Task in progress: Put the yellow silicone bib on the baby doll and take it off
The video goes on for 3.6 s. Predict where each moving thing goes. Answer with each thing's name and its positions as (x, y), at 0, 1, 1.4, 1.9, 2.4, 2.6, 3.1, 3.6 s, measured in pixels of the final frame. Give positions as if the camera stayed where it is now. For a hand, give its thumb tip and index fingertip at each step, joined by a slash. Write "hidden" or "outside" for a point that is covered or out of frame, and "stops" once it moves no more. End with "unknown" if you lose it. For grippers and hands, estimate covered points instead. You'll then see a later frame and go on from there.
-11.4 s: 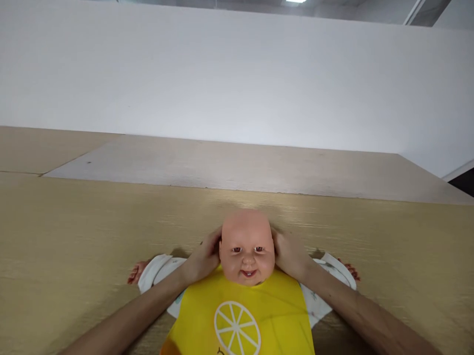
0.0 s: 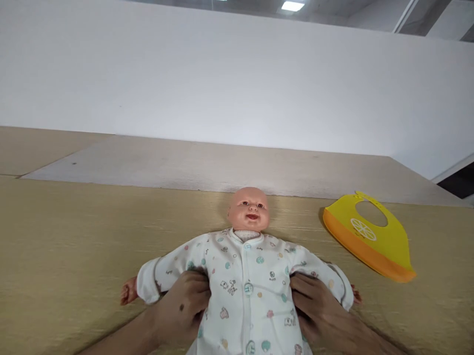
baby doll in white patterned pajamas: (250, 320) (243, 269) (243, 233) (243, 213) (243, 203) (243, 201) (241, 207) (241, 207)
right hand: (296, 307)/(294, 314) (276, 248)/(274, 254) (270, 223)/(264, 224) (266, 206)/(260, 206) (268, 197)/(264, 197) (267, 195)/(264, 196) (272, 210)/(266, 199) (273, 239)/(266, 216)

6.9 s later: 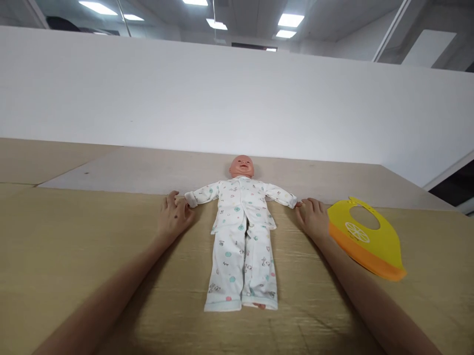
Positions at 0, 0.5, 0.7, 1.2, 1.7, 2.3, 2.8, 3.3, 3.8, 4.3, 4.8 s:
left hand: (188, 210)/(186, 208) (193, 206)/(185, 208) (189, 207)/(186, 206) (186, 205)/(180, 196) (181, 206)/(177, 195) (180, 206)/(178, 196) (182, 207)/(182, 198) (181, 207)/(182, 199) (189, 204)/(185, 190) (196, 198)/(195, 193) (190, 198)/(187, 189)
right hand: (297, 208)/(299, 204) (289, 203)/(294, 198) (288, 204)/(294, 196) (291, 202)/(293, 194) (291, 202)/(294, 195) (292, 202)/(296, 206) (288, 202)/(287, 202) (299, 200)/(300, 201) (292, 200)/(296, 200) stops

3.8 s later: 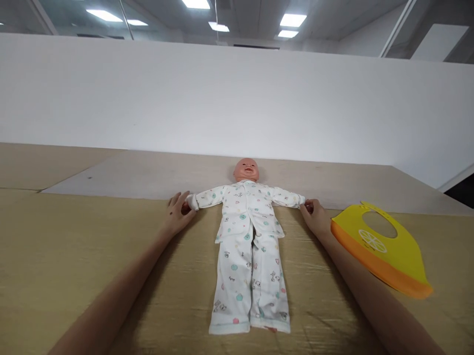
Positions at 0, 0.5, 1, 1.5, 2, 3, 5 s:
yellow silicone bib: (378, 247) (378, 247) (378, 247) (378, 247) (378, 247) (378, 247) (380, 224)
left hand: (194, 208)/(189, 194) (200, 202)/(200, 197) (194, 202)/(191, 193) (197, 204)/(196, 196) (200, 204)/(195, 188) (195, 202)/(196, 191) (212, 200)/(212, 212)
right hand: (302, 205)/(305, 204) (304, 205)/(304, 204) (305, 205)/(305, 204) (305, 206)/(305, 205) (304, 208)/(304, 206) (303, 208)/(304, 206) (406, 182)/(373, 176)

